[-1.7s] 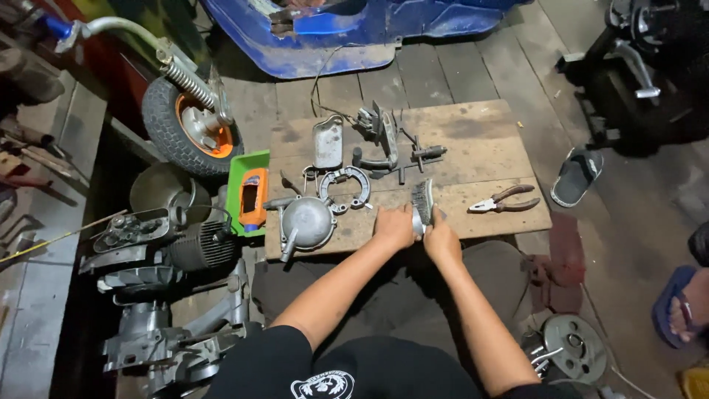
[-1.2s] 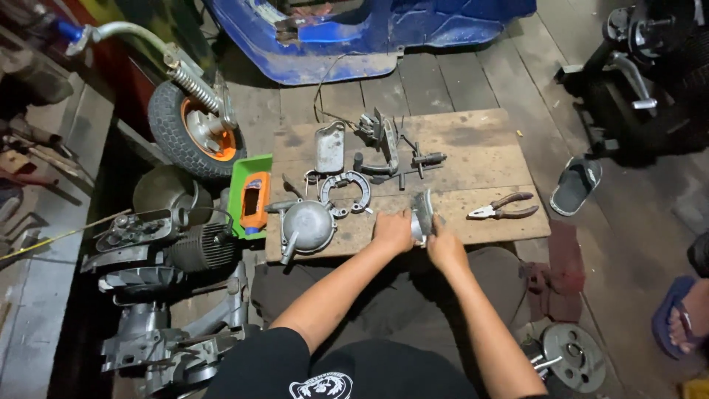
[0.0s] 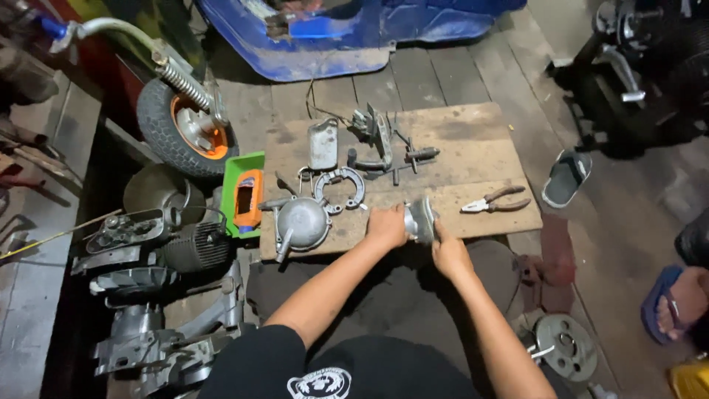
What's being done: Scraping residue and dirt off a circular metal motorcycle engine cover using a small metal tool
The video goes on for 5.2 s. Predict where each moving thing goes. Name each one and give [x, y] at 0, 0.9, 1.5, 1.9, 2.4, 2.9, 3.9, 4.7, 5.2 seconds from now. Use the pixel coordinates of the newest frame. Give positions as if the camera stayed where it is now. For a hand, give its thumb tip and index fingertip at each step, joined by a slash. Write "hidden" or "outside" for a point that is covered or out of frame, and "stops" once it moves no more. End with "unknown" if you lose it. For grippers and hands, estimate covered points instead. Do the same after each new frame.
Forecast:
wire brush with grey bristles: [423, 219] [423, 211] [431, 215] [404, 217] [396, 212] [388, 203] [381, 203] [394, 203] [394, 200]
small silver metal engine part: [409, 223] [405, 220] [402, 220] [384, 226] [380, 225] [374, 221] [375, 225] [378, 219] [377, 220]
left hand: [405, 232]/[397, 205] [407, 234]/[397, 204] [405, 234]/[391, 205] [389, 242]/[376, 211] [388, 245]/[373, 210] [376, 243]/[362, 209] [381, 248]/[359, 210] [383, 239]/[369, 208] [380, 240]/[367, 213]
right hand: [436, 244]/[437, 224] [434, 235]/[435, 218] [439, 239]/[441, 224] [416, 240]/[417, 226] [408, 236]/[409, 218] [400, 227]/[401, 207] [395, 229]/[393, 207] [405, 231]/[406, 209] [405, 228]/[405, 207]

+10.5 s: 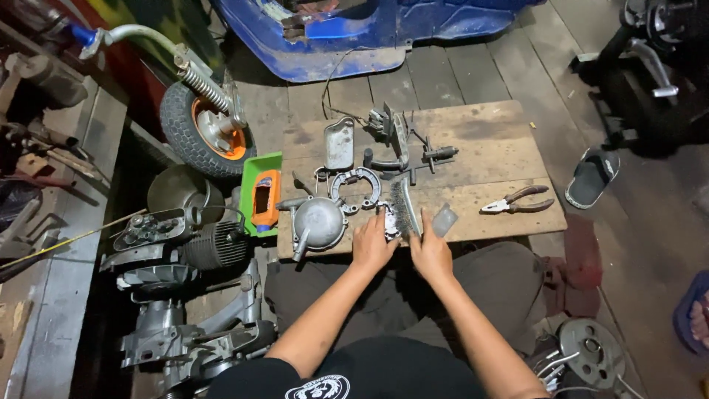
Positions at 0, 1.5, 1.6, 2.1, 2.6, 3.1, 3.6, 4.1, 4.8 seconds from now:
wire brush with grey bristles: [404, 204] [408, 199] [405, 202] [416, 197] [414, 202] [412, 197] stops
left hand: [398, 241]/[381, 208] [398, 242]/[385, 210] [399, 242]/[386, 210] [404, 234]/[396, 202] [402, 231]/[394, 202] [400, 230]/[389, 208] [398, 225]/[390, 215] [408, 227]/[398, 209] [404, 223]/[396, 211]
right hand: [415, 235]/[423, 212] [423, 229]/[422, 209] [420, 232]/[419, 209] [426, 226]/[430, 212] [422, 227]/[429, 223] [423, 224]/[427, 220] stops

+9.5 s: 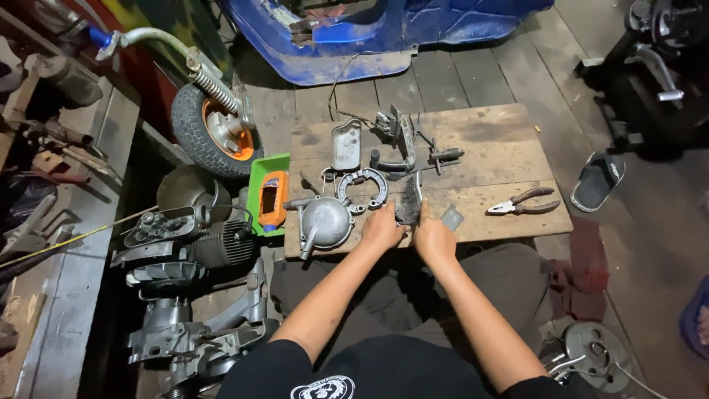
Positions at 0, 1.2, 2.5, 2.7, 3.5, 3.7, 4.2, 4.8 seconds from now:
wire brush with grey bristles: [411, 198] [404, 201] [393, 196] stops
right hand: [422, 228]/[427, 203] [415, 230]/[419, 207] [406, 227]/[405, 200] [406, 233]/[404, 205] [406, 228]/[408, 215] [406, 235]/[407, 208] stops

